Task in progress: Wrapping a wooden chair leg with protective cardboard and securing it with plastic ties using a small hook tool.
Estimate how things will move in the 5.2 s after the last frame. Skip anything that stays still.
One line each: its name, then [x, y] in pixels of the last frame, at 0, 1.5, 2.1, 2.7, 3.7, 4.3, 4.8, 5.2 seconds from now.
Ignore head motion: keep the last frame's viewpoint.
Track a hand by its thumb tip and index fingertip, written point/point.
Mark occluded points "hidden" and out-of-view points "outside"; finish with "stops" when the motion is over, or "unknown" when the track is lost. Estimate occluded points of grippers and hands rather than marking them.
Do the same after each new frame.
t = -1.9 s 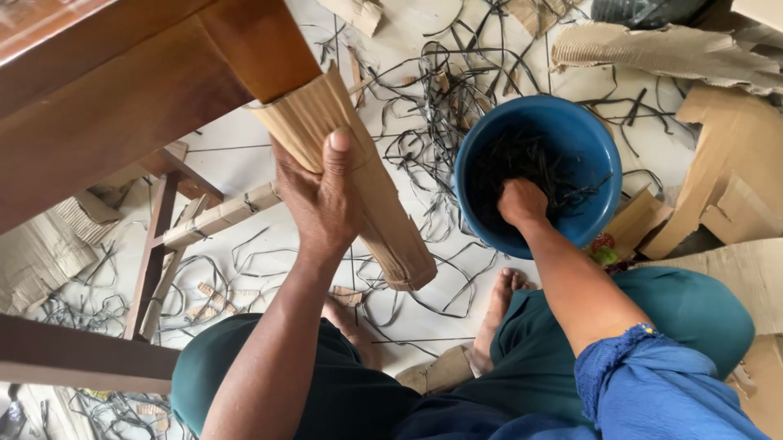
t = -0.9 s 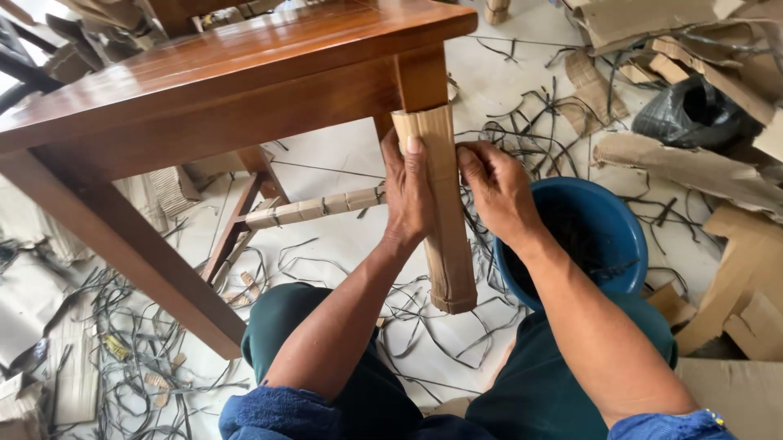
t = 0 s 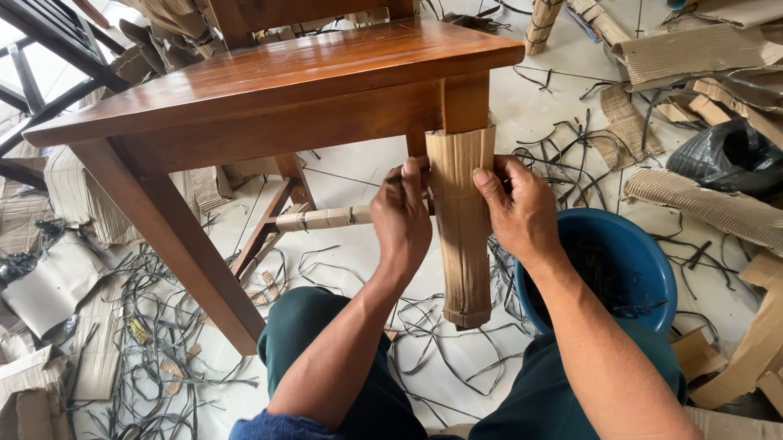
black plastic tie strip: [462, 171] [483, 168] [469, 174] [463, 172] [472, 168] [482, 177] stops
left hand: [416, 156]/[432, 180] [465, 185]/[475, 178] [464, 176]/[460, 168] [463, 170]/[446, 153] [467, 177]/[472, 171] [465, 178]/[462, 181] [471, 182]/[470, 176] [470, 186]/[469, 182]
right hand: [477, 170]/[480, 169] [524, 160]/[508, 142] [480, 177]/[482, 189] [467, 186]/[469, 187] [477, 178]/[487, 184] [520, 175]/[527, 188] [573, 178]/[576, 192] [588, 168]/[598, 172]

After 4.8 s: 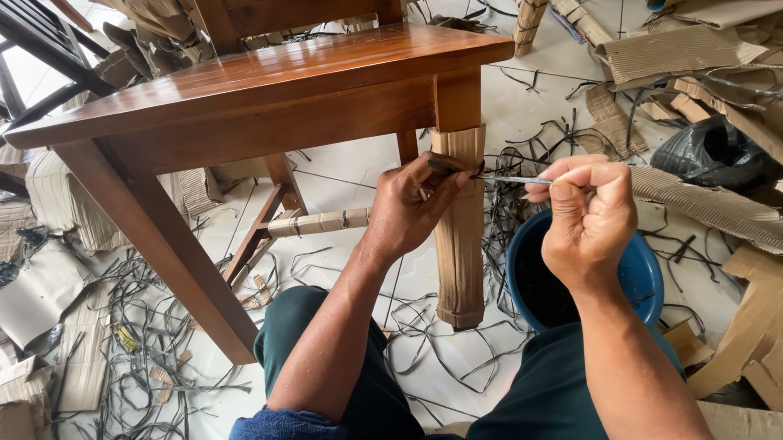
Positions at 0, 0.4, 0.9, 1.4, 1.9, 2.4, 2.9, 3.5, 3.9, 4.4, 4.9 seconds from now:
black plastic tie strip: [480, 176] [479, 174] [463, 174] [460, 175] [463, 175] [461, 172] [462, 165] [477, 167] [488, 159] [481, 154] [493, 159]
left hand: [462, 177]/[461, 171] [461, 181]/[460, 178] [461, 180]/[461, 173] [449, 192]/[440, 141] [460, 189]/[459, 172] [446, 177]/[445, 179] [444, 168]/[444, 185] [460, 157]/[465, 167] [492, 164]/[489, 158] [472, 159]/[480, 157] [477, 167]/[488, 159]
right hand: [563, 171]/[565, 185] [577, 161]/[586, 165] [457, 182]/[464, 159] [462, 177]/[470, 177] [464, 170]/[465, 180] [459, 176]/[477, 169] [514, 151]/[508, 175] [515, 129]/[510, 155] [511, 129]/[502, 155] [513, 125]/[504, 151] [497, 177]/[501, 193]

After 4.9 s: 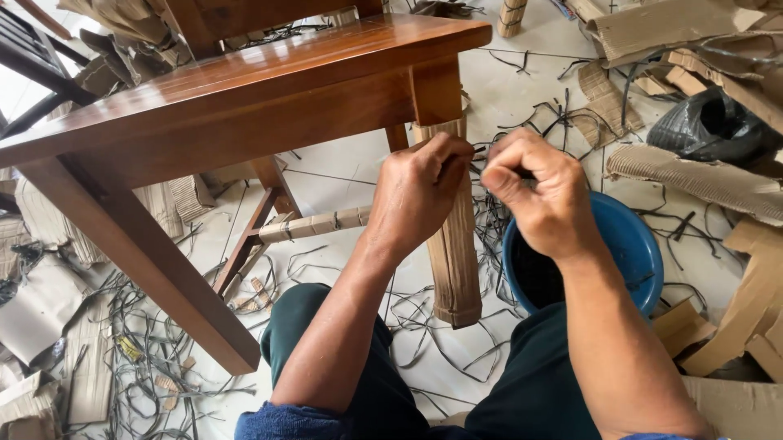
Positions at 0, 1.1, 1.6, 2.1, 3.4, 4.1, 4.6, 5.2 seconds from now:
corrugated cardboard sleeve: [450, 226] [450, 226] [450, 226] [450, 226] [450, 226] [457, 203] [440, 186] [445, 182]
black plastic tie strip: [475, 152] [460, 146] [459, 149] [457, 146] [460, 159] [465, 145] stops
left hand: [460, 161]/[470, 152] [455, 163]/[447, 126] [458, 169]/[455, 134] [450, 170]/[453, 140] [430, 176]/[438, 174] [461, 236]/[438, 196] [484, 244]/[441, 211] [489, 250]/[439, 213]
right hand: [479, 170]/[485, 186] [461, 164]/[463, 153] [462, 159]/[466, 152] [480, 163]/[457, 163] [473, 145]/[479, 159] [462, 261]/[482, 214] [474, 280]/[470, 253] [537, 275]/[536, 268]

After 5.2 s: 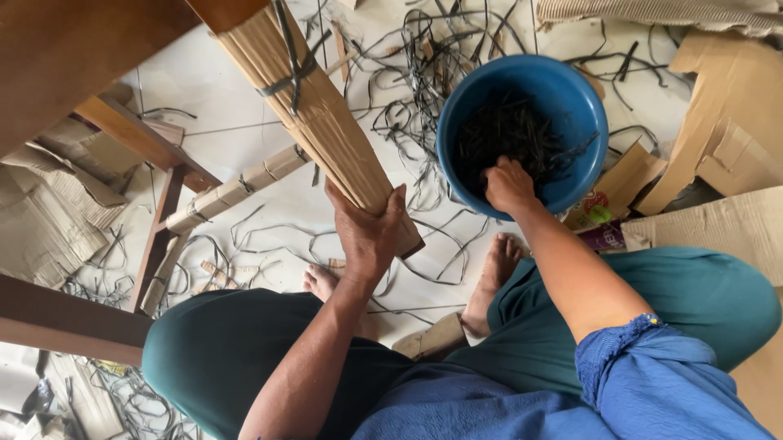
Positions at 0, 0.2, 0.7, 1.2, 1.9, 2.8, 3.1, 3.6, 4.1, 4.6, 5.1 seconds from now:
corrugated cardboard sleeve: [324, 128] [320, 132] [329, 136] [331, 137] [335, 142] stops
black plastic tie strip: [492, 174] [490, 156] [532, 89] [533, 73] [553, 55] [484, 158] [447, 170] [390, 164] [400, 170] [338, 178] [339, 185]
left hand: [408, 189]/[341, 165] [406, 186]/[337, 163] [405, 191]/[336, 161] [406, 194]/[337, 160] [457, 197]/[468, 180] [462, 138]/[478, 169] [437, 142]/[464, 145] [322, 200]/[352, 227] [350, 171]/[351, 174] [328, 169]/[346, 168] [290, 201]/[307, 191]
right hand: [490, 185]/[488, 177] [487, 162]/[488, 164] [556, 86]/[545, 88] [562, 58]/[555, 74] [605, 21]/[585, 47] [586, 56]/[616, 22] [456, 164]/[435, 156] [437, 123]/[435, 129] [398, 168]/[402, 176] [389, 165]/[396, 179] [429, 165]/[427, 174]

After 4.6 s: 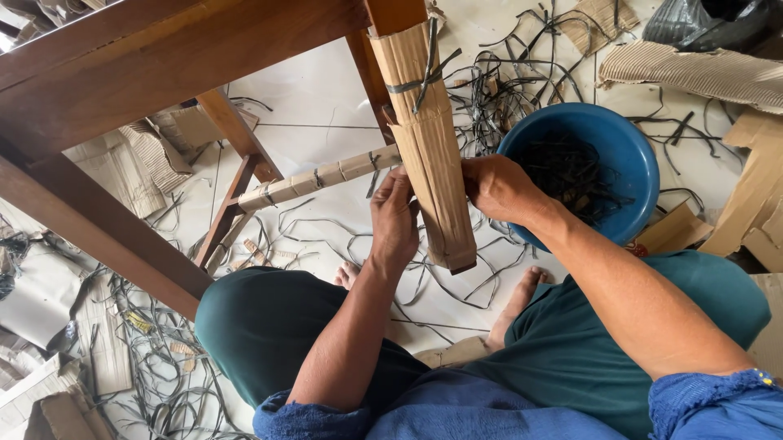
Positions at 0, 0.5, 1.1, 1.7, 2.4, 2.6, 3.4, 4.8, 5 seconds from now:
black plastic tie strip: [409, 175] [415, 179] [454, 204] [482, 206] [474, 199] [492, 214] [467, 184] [472, 180] [465, 173]
left hand: [405, 164]/[420, 167] [373, 182]/[387, 177] [450, 210]/[452, 206] [472, 214]/[486, 203] [474, 212]/[476, 204] [491, 219]/[493, 213] [446, 207]/[422, 186] [467, 187]/[464, 187] [461, 184]/[457, 185]
right hand: [456, 173]/[458, 188] [499, 178]/[493, 187] [491, 213]/[494, 221] [486, 224]/[493, 235] [470, 218]/[462, 186] [461, 222]/[449, 192] [469, 190]/[460, 202] [494, 179]/[477, 184] [469, 179]/[459, 191]

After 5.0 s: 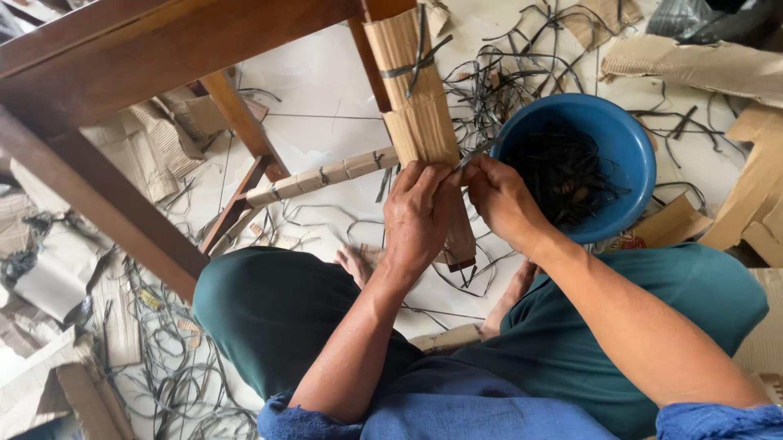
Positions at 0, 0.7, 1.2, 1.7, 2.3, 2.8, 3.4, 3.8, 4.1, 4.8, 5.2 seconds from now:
black plastic tie strip: [465, 164] [461, 160] [481, 208] [482, 199] [477, 202] [475, 196] [460, 192] [465, 209] [464, 224] [454, 235] [443, 230]
left hand: [459, 174]/[455, 176] [448, 182]/[444, 178] [473, 198]/[473, 183] [467, 210]/[479, 181] [471, 205]/[474, 187] [457, 206]/[459, 189] [455, 205]/[459, 188] [461, 215]/[464, 210] [459, 231]/[460, 226] [450, 228]/[455, 226] [441, 222]/[444, 221]
right hand: [470, 170]/[459, 183] [519, 174]/[515, 184] [521, 249]/[505, 241] [496, 262]/[500, 257] [499, 205]/[499, 200] [589, 187]/[585, 185] [479, 216]/[467, 169] [461, 215]/[462, 202] [465, 224]/[475, 224] [457, 232]/[461, 230] [463, 225]/[450, 222]

